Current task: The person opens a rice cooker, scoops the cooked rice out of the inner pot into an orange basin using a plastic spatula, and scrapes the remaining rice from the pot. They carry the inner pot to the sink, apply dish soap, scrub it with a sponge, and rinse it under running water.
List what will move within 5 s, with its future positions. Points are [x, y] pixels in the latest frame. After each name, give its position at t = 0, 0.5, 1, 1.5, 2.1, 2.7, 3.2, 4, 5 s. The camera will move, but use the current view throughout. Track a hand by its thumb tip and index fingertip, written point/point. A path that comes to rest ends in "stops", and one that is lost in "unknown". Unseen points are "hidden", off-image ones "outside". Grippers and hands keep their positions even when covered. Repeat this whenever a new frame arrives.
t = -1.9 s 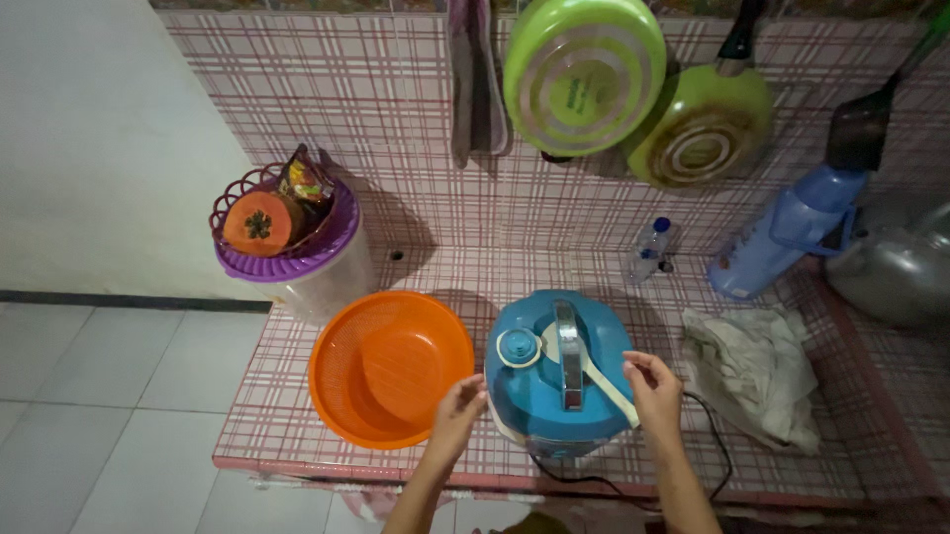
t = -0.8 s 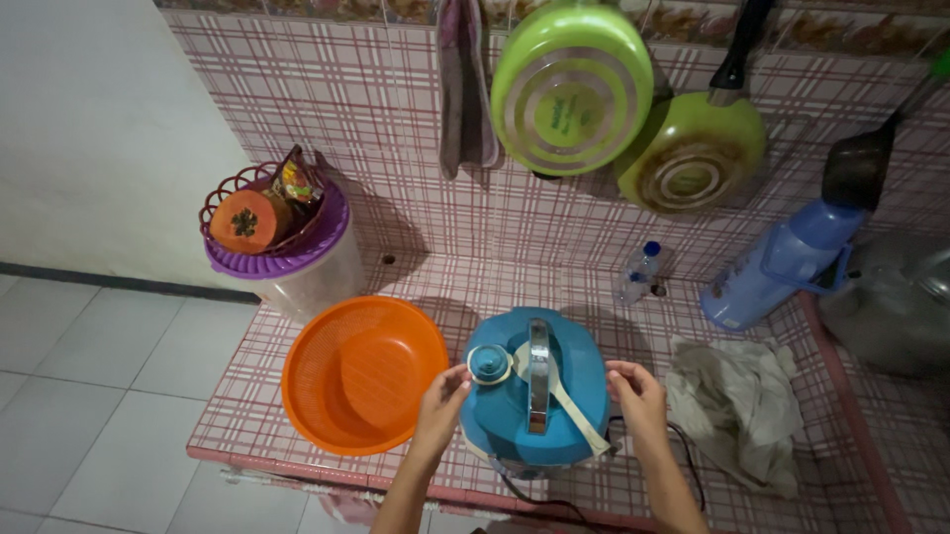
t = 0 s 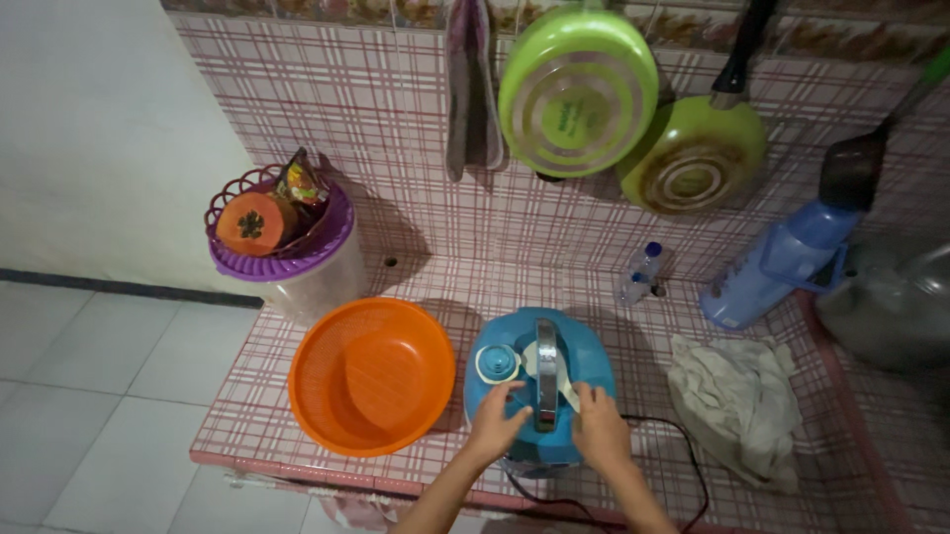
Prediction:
white plastic rice spatula: [566, 387] [630, 382] [667, 380] [601, 262] [591, 190] [624, 332] [621, 358] [616, 346] [489, 280]
blue rice cooker lid: [540, 386] [544, 379] [543, 377] [554, 280] [545, 253] [562, 254] stops
copper and black inner pot: hidden hidden hidden [539, 378] [539, 378] [539, 378] [542, 376] [542, 364] [423, 359]
left hand: [527, 413]/[520, 387] [550, 411]/[541, 379] [554, 388]/[541, 357] [532, 237]/[516, 223] [463, 384]/[453, 371] [463, 385]/[469, 384] [470, 374]/[471, 359] [472, 354]/[474, 361] [329, 364]/[347, 374]
right hand: [577, 418]/[575, 388] [658, 431]/[656, 398] [643, 414]/[668, 399] [604, 289]/[626, 240] [589, 223]/[615, 195] [627, 362]/[622, 368] [614, 372]/[614, 381] [604, 356]/[606, 363] [474, 293]/[480, 296]

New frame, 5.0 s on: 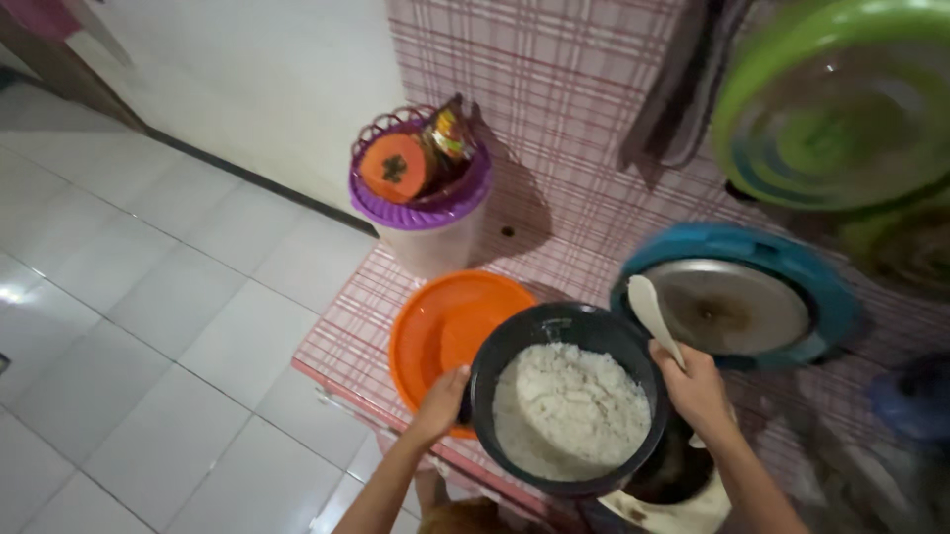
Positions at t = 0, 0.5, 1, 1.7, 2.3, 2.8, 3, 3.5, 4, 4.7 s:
white plastic rice spatula: [656, 322] [514, 262] [473, 252] [445, 247] [434, 237] [443, 231] [442, 224] [405, 218] [408, 218] [389, 212]
copper and black inner pot: [567, 398] [514, 367] [502, 351] [491, 341] [494, 327] [498, 321] [501, 317] [496, 308] [499, 308] [507, 298]
left hand: [464, 366]/[473, 378] [430, 383]/[449, 405] [432, 384]/[446, 400] [440, 386]/[446, 398] [445, 379]/[458, 390] [442, 371]/[456, 382] [447, 368]/[462, 377] [465, 368]/[481, 374] [469, 369]/[481, 376] [477, 365]/[497, 372]
right hand: [656, 346]/[655, 348] [523, 281]/[536, 289] [477, 264]/[504, 262] [456, 256]/[475, 257] [455, 240]/[464, 239] [456, 238]/[471, 230] [460, 236]/[476, 234] [427, 231]/[444, 225] [424, 233]/[447, 225] [410, 231]/[428, 218]

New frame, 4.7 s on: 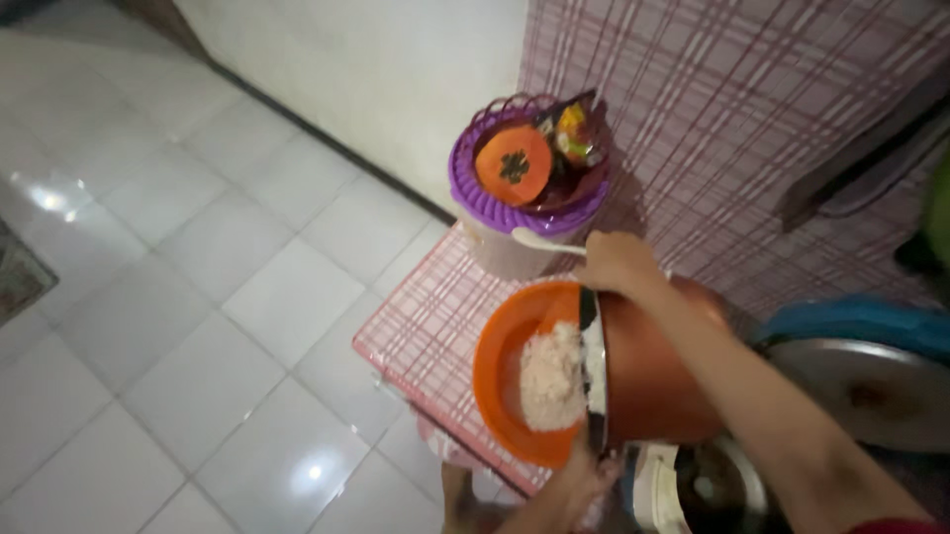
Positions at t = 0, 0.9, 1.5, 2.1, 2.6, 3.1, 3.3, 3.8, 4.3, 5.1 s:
white plastic rice spatula: [552, 245] [515, 273] [523, 257] [640, 261] [723, 349] [656, 407] [639, 409] [625, 345] [638, 344] [624, 372]
copper and black inner pot: [658, 363] [638, 368] [646, 359] [631, 383] [602, 384] [574, 386] [597, 394] [605, 389] [604, 378] [636, 369]
left hand: [581, 414]/[607, 430] [595, 418]/[614, 416] [584, 406]/[617, 410] [528, 398]/[552, 386] [525, 351]/[517, 354] [551, 347]/[554, 332] [563, 352]/[571, 332] [578, 355]/[588, 322] [604, 380]/[611, 342] [630, 419]/[653, 392]
right hand: [578, 275]/[596, 260] [556, 286]/[565, 280] [561, 280]/[575, 275] [647, 296]/[651, 295] [704, 370]/[698, 370] [646, 427]/[635, 431] [655, 431]/[631, 438] [669, 394]/[655, 348] [650, 369]/[642, 342] [621, 392]/[625, 375]

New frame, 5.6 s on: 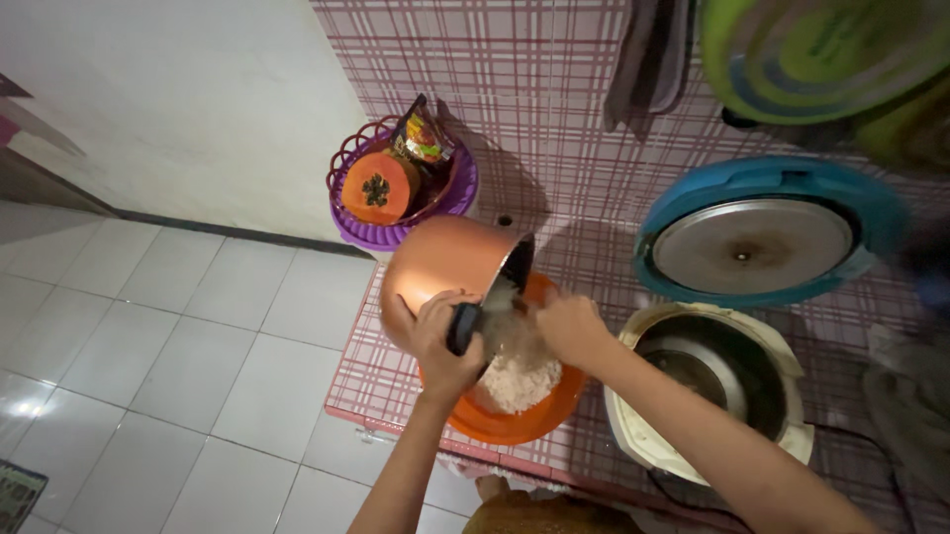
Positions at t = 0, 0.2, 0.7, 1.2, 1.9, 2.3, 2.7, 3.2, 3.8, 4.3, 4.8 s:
white plastic rice spatula: [514, 303] [510, 304] [501, 309] [493, 313] [496, 319] [498, 322] [497, 332] [500, 336] [496, 319] [505, 299] [524, 306]
copper and black inner pot: [456, 292] [448, 290] [446, 287] [447, 292] [456, 289] [439, 286] [452, 278] [446, 280] [439, 287] [439, 292] [414, 294]
left hand: [474, 333]/[476, 306] [458, 327]/[457, 297] [463, 334]/[465, 306] [456, 328]/[454, 300] [481, 343]/[484, 323] [467, 340]/[465, 323] [477, 343]/[478, 328] [473, 342]/[476, 322] [466, 339]/[460, 322] [464, 335]/[463, 316] [393, 313]/[367, 283]
right hand: [544, 325]/[543, 315] [528, 305]/[533, 301] [497, 321]/[500, 313] [515, 340]/[522, 337] [490, 305]/[480, 296] [521, 358]/[536, 342] [501, 341]/[487, 335] [539, 358]/[534, 351] [535, 351]/[529, 345] [517, 325]/[520, 314] [563, 352]/[549, 323]

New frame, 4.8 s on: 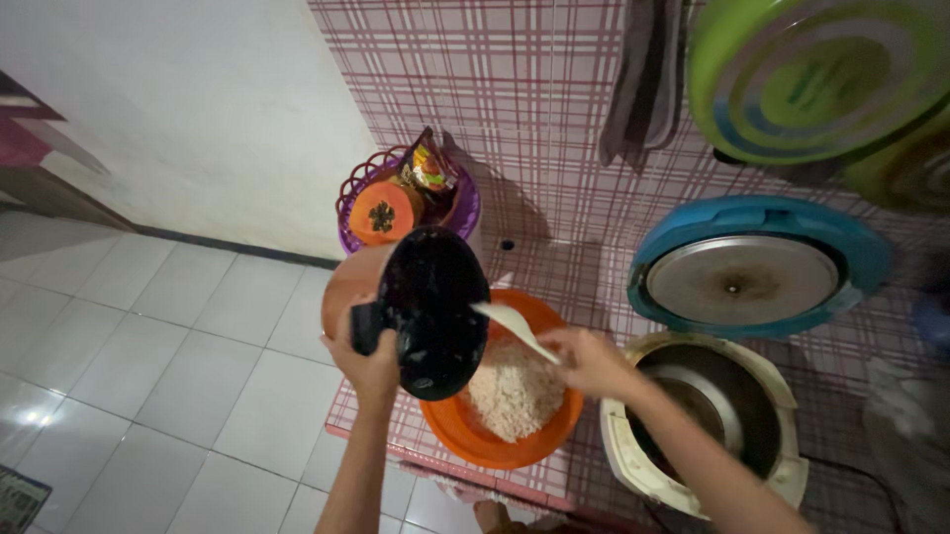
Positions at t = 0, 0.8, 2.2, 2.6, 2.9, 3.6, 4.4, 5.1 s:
white plastic rice spatula: [515, 326] [432, 352] [440, 313] [428, 315] [452, 346] [427, 270] [417, 304] [447, 293]
copper and black inner pot: [410, 311] [446, 316] [454, 306] [454, 308] [457, 316] [463, 299] [465, 306] [469, 312]
left hand: [390, 329]/[366, 300] [359, 327]/[363, 310] [359, 325]/[365, 298] [369, 324]/[373, 298] [384, 326]/[390, 297] [377, 302]/[377, 291] stops
right hand: [551, 372]/[539, 344] [472, 357]/[445, 343] [472, 327]/[445, 312] [469, 335]/[450, 327] [483, 349]/[478, 348] [472, 287]/[465, 274] [480, 288]/[483, 283] [502, 278]/[490, 271]

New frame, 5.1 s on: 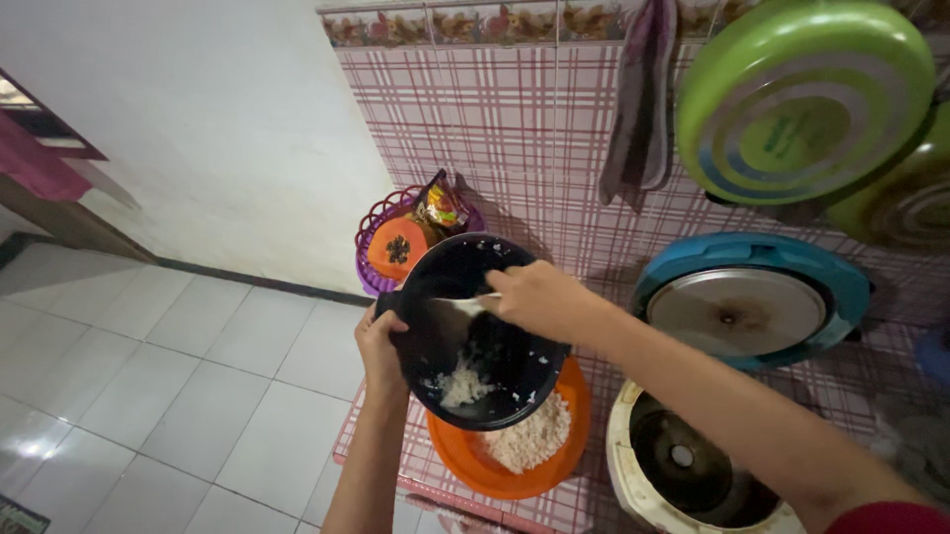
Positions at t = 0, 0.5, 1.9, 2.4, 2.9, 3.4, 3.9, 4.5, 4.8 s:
white plastic rice spatula: [460, 311] [466, 300] [459, 325] [485, 349] [484, 301] [467, 352] [468, 365] [468, 306] [499, 349]
copper and black inner pot: [479, 331] [477, 336] [486, 318] [486, 323] [494, 317] [489, 317] [495, 321] [498, 331] [489, 329]
left hand: [401, 323]/[404, 311] [401, 323]/[403, 314] [390, 332]/[397, 307] [399, 333]/[407, 308] [395, 334]/[403, 310] [394, 339]/[397, 319] [401, 338]/[410, 312] [416, 342]/[425, 311] [418, 343]/[425, 307]
right hand: [510, 298]/[499, 292] [523, 291]/[506, 286] [503, 332]/[477, 317] [520, 345]/[497, 338] [506, 328]/[490, 316] [517, 363]/[485, 350] [509, 372]/[486, 364] [519, 335]/[501, 326] [548, 351]/[520, 344]

